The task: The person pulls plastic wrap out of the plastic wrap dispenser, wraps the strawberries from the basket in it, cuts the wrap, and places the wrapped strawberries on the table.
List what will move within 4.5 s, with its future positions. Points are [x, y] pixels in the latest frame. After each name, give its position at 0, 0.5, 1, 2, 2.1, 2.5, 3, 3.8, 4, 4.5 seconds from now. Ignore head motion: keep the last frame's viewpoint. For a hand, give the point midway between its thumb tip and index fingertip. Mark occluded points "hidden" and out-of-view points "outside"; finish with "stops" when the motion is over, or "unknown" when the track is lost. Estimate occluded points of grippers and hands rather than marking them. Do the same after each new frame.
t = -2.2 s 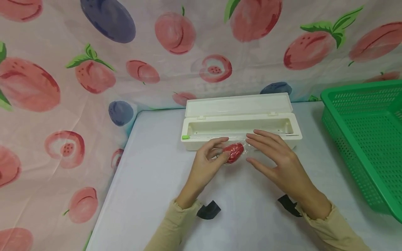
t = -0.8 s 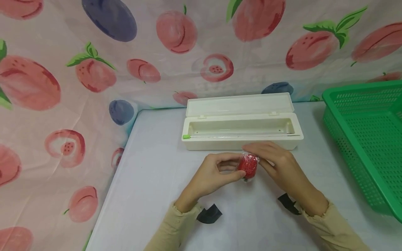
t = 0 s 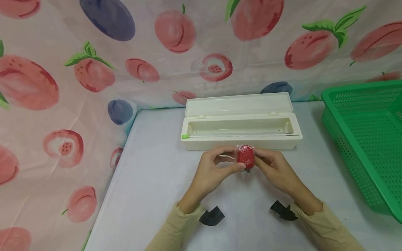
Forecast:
left hand: [243, 157] [243, 156] [239, 154] [240, 154] [241, 155] [243, 155] [240, 155] [241, 156] [241, 157] [235, 149]
right hand: [246, 154] [243, 159] [242, 166] [245, 152] [244, 153] [246, 153] [244, 153] [248, 153] [252, 149] [248, 150]

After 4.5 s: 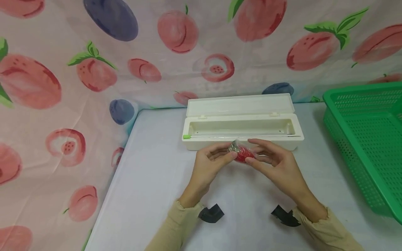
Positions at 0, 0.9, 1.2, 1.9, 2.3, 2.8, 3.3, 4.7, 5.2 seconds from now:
plastic-wrapped red strawberry: [242, 153] [243, 155] [241, 152] [230, 154] [204, 151] [177, 153] [170, 160] stops
left hand: [236, 150] [242, 152] [240, 150] [230, 153] [204, 150] [176, 152] [170, 157] [177, 140] [202, 138]
right hand: [249, 151] [246, 154] [245, 151] [241, 153] [252, 150] [266, 149] [273, 151] [276, 143] [273, 136]

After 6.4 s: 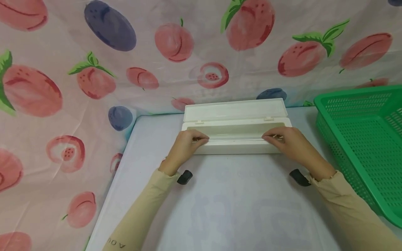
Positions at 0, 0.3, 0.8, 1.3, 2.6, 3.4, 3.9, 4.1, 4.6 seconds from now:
sheet of clear plastic wrap: [236, 138] [236, 137] [237, 135] [238, 137] [236, 135] [238, 132] [238, 129] [238, 129] [237, 125]
left hand: [210, 140] [210, 137] [211, 130] [211, 139] [199, 134] [196, 136] [195, 125] [194, 124] [190, 120]
right hand: [264, 139] [264, 136] [266, 131] [268, 133] [275, 128] [283, 125] [284, 125] [283, 125] [283, 121]

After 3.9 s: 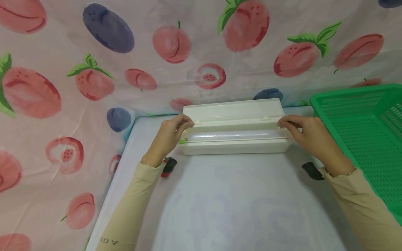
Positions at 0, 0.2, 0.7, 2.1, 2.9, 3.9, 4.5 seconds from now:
sheet of clear plastic wrap: [236, 129] [235, 129] [234, 125] [232, 122] [233, 120] [232, 115] [232, 116]
left hand: [193, 125] [192, 125] [188, 120] [183, 118] [178, 117] [174, 109] [169, 108]
right hand: [280, 124] [279, 124] [280, 121] [283, 114] [288, 110] [292, 102] [297, 100]

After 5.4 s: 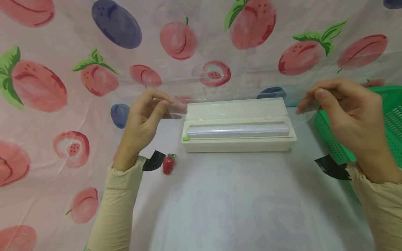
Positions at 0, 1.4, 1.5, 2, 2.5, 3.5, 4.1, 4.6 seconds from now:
sheet of clear plastic wrap: [240, 112] [242, 153] [241, 156] [238, 164] [237, 167] [238, 173] [237, 177] [237, 178]
left hand: [172, 104] [186, 147] [186, 150] [191, 163] [197, 178] [201, 200] [198, 200] [201, 195]
right hand: [312, 95] [294, 149] [292, 153] [282, 172] [277, 183] [278, 199] [272, 183] [271, 194]

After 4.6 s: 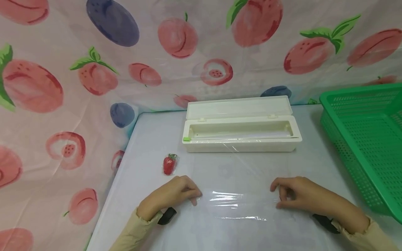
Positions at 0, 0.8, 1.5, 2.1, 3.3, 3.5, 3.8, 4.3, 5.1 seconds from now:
left hand: [201, 198] [205, 195] [203, 196] [203, 195] [192, 143] [192, 139] [193, 136] stops
right hand: [274, 199] [274, 200] [274, 196] [275, 196] [252, 172] [246, 168] [234, 161] [217, 150] [191, 140]

